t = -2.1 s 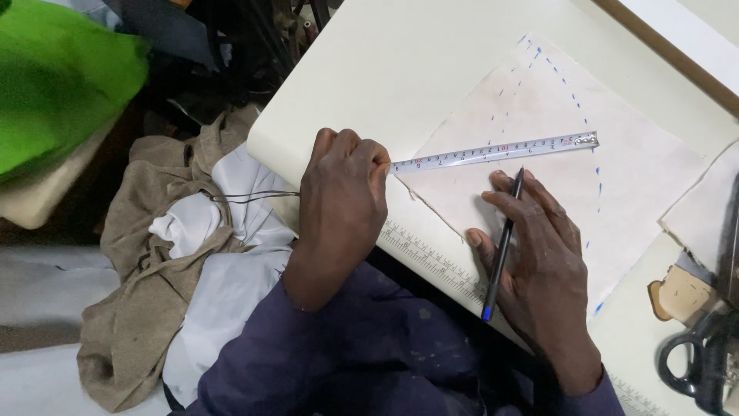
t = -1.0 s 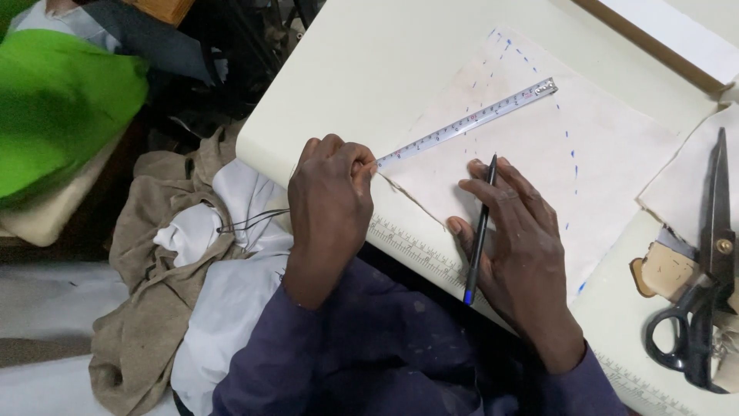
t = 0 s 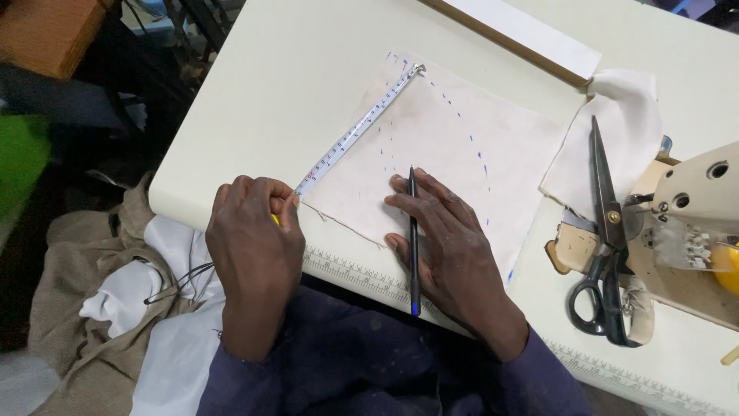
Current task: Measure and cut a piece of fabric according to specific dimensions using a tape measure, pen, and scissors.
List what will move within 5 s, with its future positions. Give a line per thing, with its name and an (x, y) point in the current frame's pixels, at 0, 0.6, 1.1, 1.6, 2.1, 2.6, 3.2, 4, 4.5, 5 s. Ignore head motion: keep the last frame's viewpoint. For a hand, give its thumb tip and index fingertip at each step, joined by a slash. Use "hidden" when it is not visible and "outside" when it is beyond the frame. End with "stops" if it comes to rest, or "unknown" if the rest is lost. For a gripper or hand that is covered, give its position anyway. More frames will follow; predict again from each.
yellow tape measure: (303, 191) (302, 192) (304, 190) (308, 191) (295, 186) (263, 243) (312, 360) (250, 116) (257, 128) (257, 128)
black pen with blue end: (413, 242) (416, 243) (445, 246) (593, 319) (576, 218) (580, 199) (573, 227) stops
large black scissors: (608, 237) (608, 237) (608, 237) (608, 237) (608, 237) (608, 237) (608, 237) (608, 237) (611, 272) (634, 311)
left hand: (291, 201)/(287, 204) (290, 203)/(289, 206) (291, 204)/(290, 207) (293, 203)/(293, 205) (286, 197)/(285, 198) (270, 229)/(276, 229) (358, 338)/(357, 324) (354, 127)/(334, 119) (397, 261)/(383, 254) (395, 266)/(393, 255)
right hand: (388, 237)/(388, 202) (389, 237)/(389, 204) (407, 231)/(417, 197) (559, 264)/(551, 244) (547, 239)/(554, 267) (552, 231)/(569, 228) (532, 265)/(538, 240) (585, 316)/(615, 294) (584, 320)/(618, 308) (642, 348)/(622, 337)

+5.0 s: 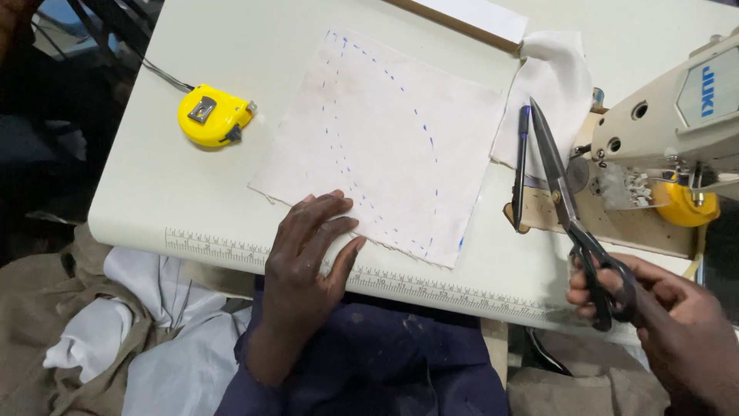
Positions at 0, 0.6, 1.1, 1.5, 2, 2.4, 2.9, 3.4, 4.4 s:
large black scissors: (574, 225) (577, 313) (526, 343) (475, 329) (475, 327) (468, 329) (482, 328) (475, 329) (463, 326)
left hand: (361, 234)/(356, 223) (355, 223)/(353, 214) (357, 235)/(347, 229) (364, 244)/(360, 239) (363, 244)/(362, 241) (365, 245)/(363, 240) (366, 245)/(365, 240) (363, 247)/(359, 244) (351, 239)/(347, 237)
right hand: (598, 270)/(581, 265) (620, 378)/(583, 357) (597, 393)/(568, 388) (557, 378)/(541, 395) (545, 376)/(542, 389) (541, 387)/(551, 393) (543, 372)/(527, 375) (544, 376)/(544, 382) (542, 379)/(528, 373)

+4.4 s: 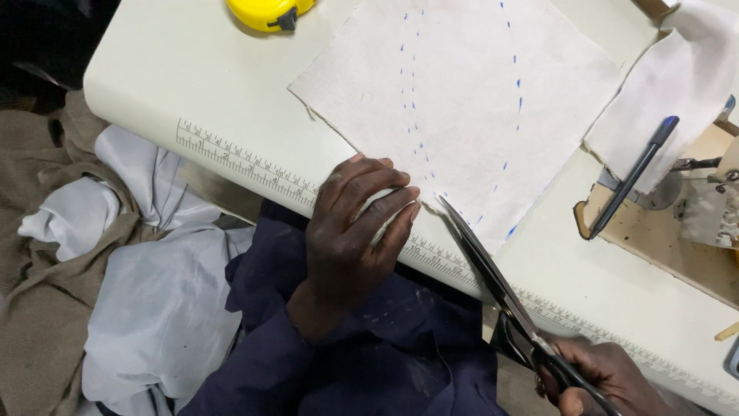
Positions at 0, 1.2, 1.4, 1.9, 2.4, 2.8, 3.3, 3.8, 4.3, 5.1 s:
large black scissors: (525, 327) (525, 323) (525, 324) (521, 321) (521, 320) (522, 322) (516, 313) (517, 314) (513, 311) (509, 305)
left hand: (416, 196)/(415, 192) (406, 204)/(432, 200) (407, 204)/(432, 200) (402, 203)/(435, 194) (406, 202)/(433, 196) (409, 201)/(433, 195) (411, 203)/(435, 198) (409, 203)/(435, 197) (406, 204)/(433, 200) (413, 205)/(432, 201)
right hand: (560, 388)/(535, 373) (558, 387)/(540, 376) (558, 393)/(544, 383) (551, 391)/(539, 391) (548, 380)/(534, 383) (544, 382)/(530, 378) (550, 383)/(534, 384) (546, 373)/(531, 377) (542, 373)/(534, 380) (536, 367)/(531, 376)

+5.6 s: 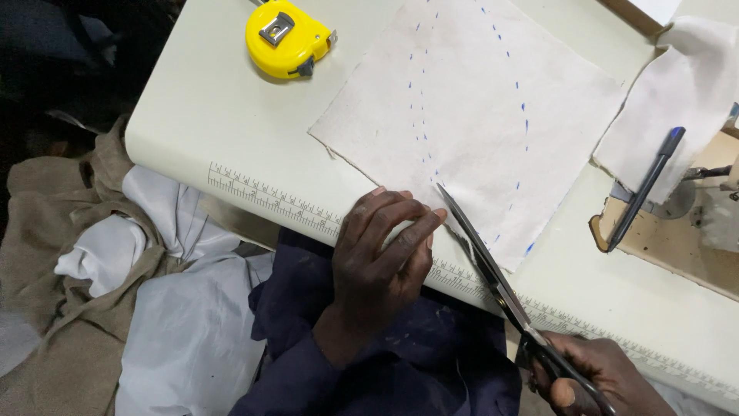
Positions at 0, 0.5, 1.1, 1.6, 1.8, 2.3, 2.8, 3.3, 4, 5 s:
large black scissors: (521, 317) (511, 311) (516, 312) (515, 310) (517, 310) (517, 309) (516, 309) (507, 304) (505, 303) (504, 297)
right hand: (550, 379)/(547, 387) (537, 370)/(540, 382) (527, 370)/(553, 384) (539, 370)/(541, 384) (537, 368)/(541, 385) (527, 366)/(546, 379) (527, 367)/(543, 380) (527, 366)/(530, 380) (525, 366)/(532, 387) (520, 359)/(528, 377)

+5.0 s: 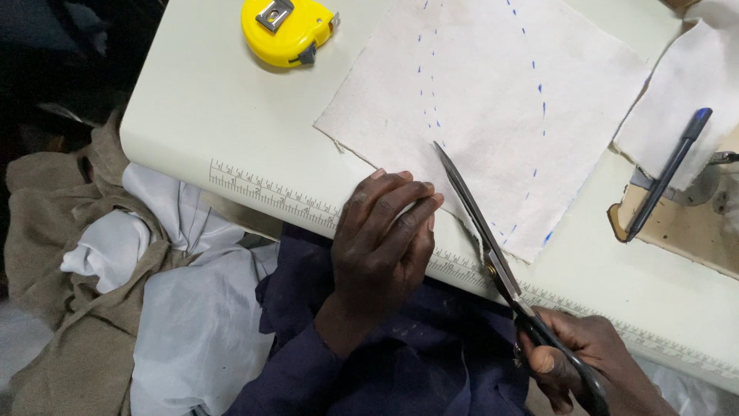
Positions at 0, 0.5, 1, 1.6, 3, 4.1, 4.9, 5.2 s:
large black scissors: (510, 285) (509, 285) (507, 278) (507, 277) (500, 262) (506, 257) stops
left hand: (422, 209)/(439, 196) (424, 210)/(440, 197) (425, 214)/(443, 199) (427, 210)/(447, 195) (436, 204)/(453, 179) (434, 202)/(456, 185) (433, 192)/(442, 165) (431, 191)/(442, 166)
right hand: (527, 350)/(535, 366) (520, 349)/(530, 362) (530, 343)/(524, 355) (515, 332)/(530, 353) (503, 317)/(521, 339) (512, 305)/(523, 330) (515, 302)/(530, 333) (513, 305)/(530, 331)

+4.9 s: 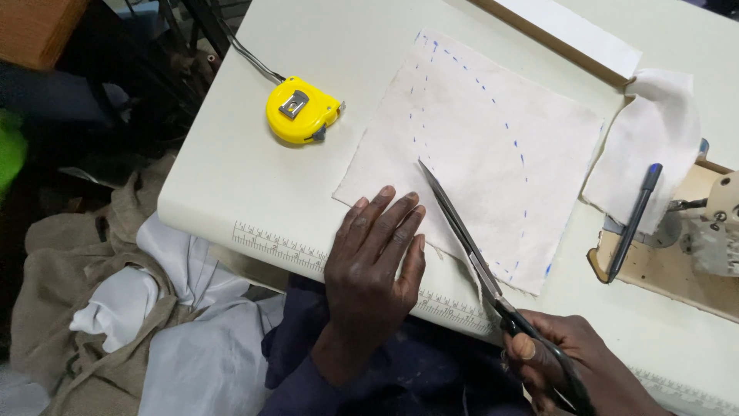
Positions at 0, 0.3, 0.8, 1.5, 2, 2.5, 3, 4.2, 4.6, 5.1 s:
large black scissors: (491, 287) (492, 290) (489, 292) (493, 287) (492, 286) (492, 278) (493, 284) (486, 270) (484, 268) (483, 263)
right hand: (505, 334)/(523, 365) (504, 336)/(523, 363) (502, 340)/(522, 371) (502, 336)/(525, 367) (502, 339)/(527, 365) (504, 322)/(518, 355) (504, 335)/(531, 361) (497, 317)/(521, 351) (495, 315)/(506, 348) (491, 306)/(506, 340)

